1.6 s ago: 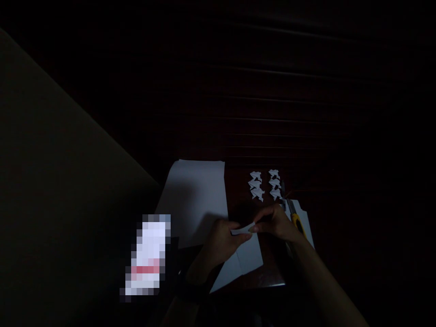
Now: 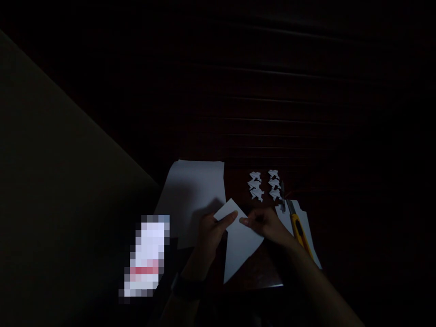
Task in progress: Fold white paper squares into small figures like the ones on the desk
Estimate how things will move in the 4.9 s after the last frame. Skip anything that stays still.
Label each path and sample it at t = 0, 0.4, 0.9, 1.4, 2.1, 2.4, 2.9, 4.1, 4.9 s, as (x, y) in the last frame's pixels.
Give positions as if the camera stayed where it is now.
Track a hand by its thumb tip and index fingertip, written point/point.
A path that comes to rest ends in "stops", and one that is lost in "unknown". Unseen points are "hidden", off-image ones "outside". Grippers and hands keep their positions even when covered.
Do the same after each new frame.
folded white paper sheet: (238, 239) (253, 257) (257, 255) (258, 249) (244, 242) (240, 241) (241, 236) (256, 246) (219, 243)
left hand: (235, 215)/(235, 217) (236, 229)/(235, 229) (237, 238)/(240, 240) unknown
right hand: (244, 220)/(248, 225) (245, 240)/(252, 241) (249, 241)/(251, 241) (252, 234)/(255, 236) (256, 227)/(253, 231) (263, 226)/(261, 234) (253, 216)/(251, 217) (261, 222)/(265, 228) (271, 265)/(265, 268)

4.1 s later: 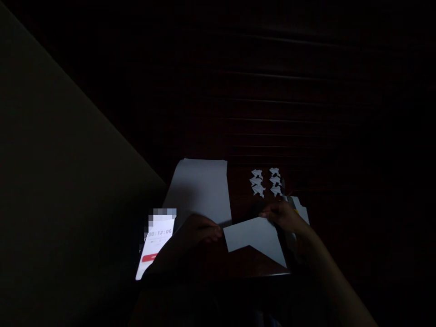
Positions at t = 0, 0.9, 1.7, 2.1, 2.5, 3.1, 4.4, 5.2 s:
folded white paper sheet: (258, 236) (223, 230) (239, 256) (249, 269) (251, 271) (248, 263) (233, 245) (231, 253)
yellow utility knife: (296, 220) (296, 220) (296, 220) (296, 220) (296, 220) (296, 220) (276, 231) (266, 234)
left hand: (219, 227)/(222, 231) (216, 253)/(218, 238) (230, 280)/(228, 259) (233, 277)/(234, 265) (237, 275)/(236, 264) (233, 270)/(232, 260) (220, 261)/(217, 255) (223, 275)/(216, 271)
right hand: (262, 214)/(265, 220) (271, 250)/(265, 255) (253, 255)/(257, 257) (252, 250)/(256, 248) (251, 225)/(255, 222) unknown

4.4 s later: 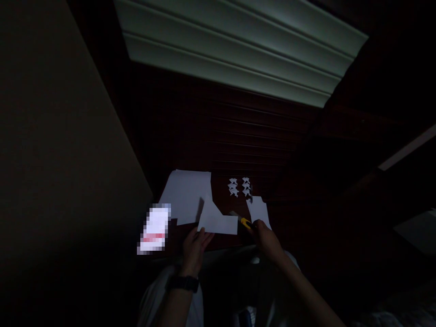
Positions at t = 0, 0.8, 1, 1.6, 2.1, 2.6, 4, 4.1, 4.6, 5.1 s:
folded white paper sheet: (215, 220) (213, 222) (214, 222) (214, 219) (215, 219) (227, 228) (228, 234) stops
yellow utility knife: (247, 223) (240, 228) (239, 230) (238, 233) (241, 235) (241, 235) (240, 244) stops
left hand: (206, 229)/(203, 227) (208, 235)/(203, 235) (214, 235)/(212, 233) (228, 232)/(231, 219) (227, 231)/(231, 218) (226, 231)/(230, 217) (233, 232)/(235, 218) (233, 232)/(235, 218) unknown
right hand: (252, 230)/(253, 228) (246, 232)/(247, 228) (246, 233)/(246, 228) (244, 239)/(243, 231) (245, 236)/(245, 241) (244, 239)/(244, 236) (247, 251)/(242, 238) (247, 251)/(242, 238) (246, 253)/(242, 240) (249, 255)/(242, 242)

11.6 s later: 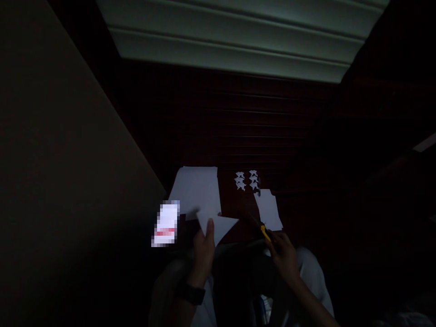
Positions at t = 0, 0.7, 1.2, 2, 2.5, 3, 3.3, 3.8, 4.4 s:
folded white paper sheet: (217, 225) (219, 227) (218, 227) (227, 217) (235, 216) (236, 217) stops
yellow utility knife: (266, 233) (239, 235) (240, 235) (244, 230) (246, 232) (246, 236) (246, 237) (245, 239) (246, 242)
left hand: (215, 226)/(217, 219) (208, 223)/(212, 218) (208, 222)/(204, 218) (223, 226)/(226, 221) (239, 219)/(244, 211) (240, 224)/(247, 214) stops
right hand: (269, 241)/(267, 231) (249, 245)/(244, 231) (250, 246)/(243, 232) (250, 237)/(244, 226) (258, 239)/(249, 228) (257, 247)/(248, 233) (258, 248)/(248, 234) (255, 249)/(247, 236) (256, 253)/(248, 239)

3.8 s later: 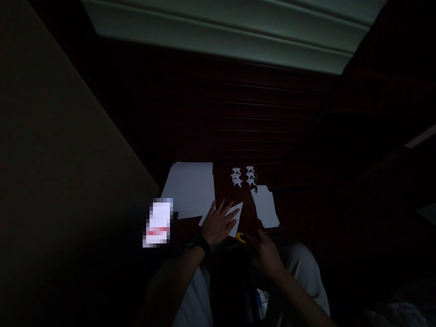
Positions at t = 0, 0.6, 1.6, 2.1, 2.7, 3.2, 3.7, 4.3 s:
yellow utility knife: (241, 237) (242, 240) (240, 241) (240, 239) (238, 240) (237, 239) (237, 239) (263, 221)
left hand: (236, 222)/(241, 210) (236, 220)/(241, 208) (234, 218)/(239, 205) (221, 218)/(225, 205) (225, 217)/(231, 206) (226, 217)/(232, 207) (225, 217)/(232, 207) (235, 235)/(236, 212)
right hand: (251, 247)/(244, 234) (253, 252)/(244, 237) (250, 253)/(243, 238) (249, 249)/(243, 236) (247, 249)/(241, 237) (248, 248)/(240, 235) (249, 250)/(239, 236) (266, 226)/(265, 223)

